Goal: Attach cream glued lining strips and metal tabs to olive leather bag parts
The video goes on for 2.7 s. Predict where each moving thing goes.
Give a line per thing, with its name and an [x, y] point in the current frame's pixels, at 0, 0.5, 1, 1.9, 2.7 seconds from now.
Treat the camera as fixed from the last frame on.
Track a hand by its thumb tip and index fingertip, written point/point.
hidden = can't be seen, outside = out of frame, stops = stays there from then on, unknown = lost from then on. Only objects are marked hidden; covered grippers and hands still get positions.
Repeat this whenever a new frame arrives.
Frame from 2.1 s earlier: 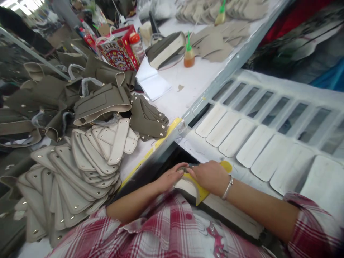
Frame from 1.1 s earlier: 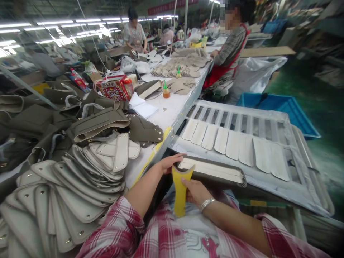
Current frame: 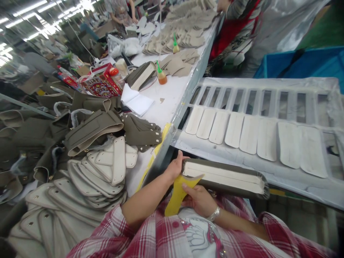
yellow plastic scraper: [179, 193] [180, 198] [183, 212] hidden [334, 235]
olive bag body with cream bottom: [225, 179] [221, 177] [219, 181] [225, 187] [213, 179]
left hand: [180, 150]/[190, 159] [185, 152]/[188, 164] [193, 163]/[195, 164] [225, 200]/[219, 176] [273, 210]/[258, 174]

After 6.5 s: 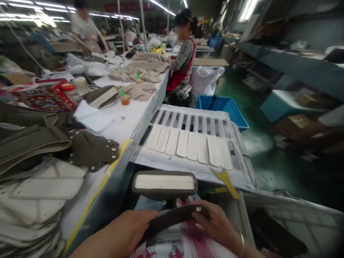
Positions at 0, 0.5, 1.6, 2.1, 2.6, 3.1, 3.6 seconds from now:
olive leather panel with metal tabs: [175, 216] [167, 180] [162, 178] [160, 178] [165, 179] [165, 180] [169, 180]
left hand: [150, 229]/[163, 227] [143, 179]/[141, 184] [134, 173]/[132, 181] [135, 173]/[131, 181] [136, 175]/[129, 182] [190, 196]/[190, 171] [192, 195]/[191, 172]
right hand: [193, 212]/[189, 207] [197, 180]/[205, 190] unknown

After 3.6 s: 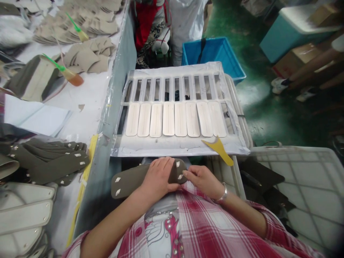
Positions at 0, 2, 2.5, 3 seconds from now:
olive leather panel with metal tabs: [149, 178] [151, 173] [152, 178] [145, 192]
left hand: [179, 186]/[175, 160] [181, 182]/[173, 161] [182, 191]/[171, 164] [105, 184]/[102, 168]

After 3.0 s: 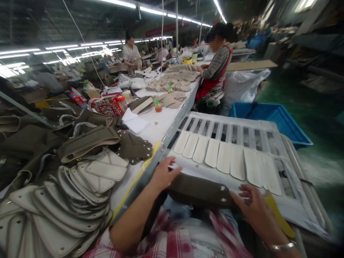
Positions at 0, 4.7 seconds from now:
olive leather panel with metal tabs: [200, 191] [194, 186]
left hand: [182, 168]/[177, 160] [170, 179]/[170, 172]
right hand: [231, 193]/[239, 187] [224, 183]/[215, 178]

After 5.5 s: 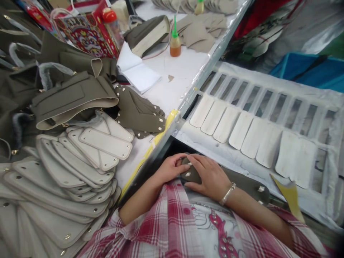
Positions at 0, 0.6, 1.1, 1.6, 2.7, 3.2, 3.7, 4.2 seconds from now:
olive leather panel with metal tabs: [223, 182] [224, 177] [216, 169] [233, 190] [235, 188] [232, 186] stops
left hand: [190, 166]/[190, 157] [189, 166]/[189, 156] [191, 167]/[187, 162] [199, 171]/[196, 160] [271, 219]/[277, 193] [242, 208]/[248, 179] [198, 190]/[204, 160] [190, 182]/[192, 158]

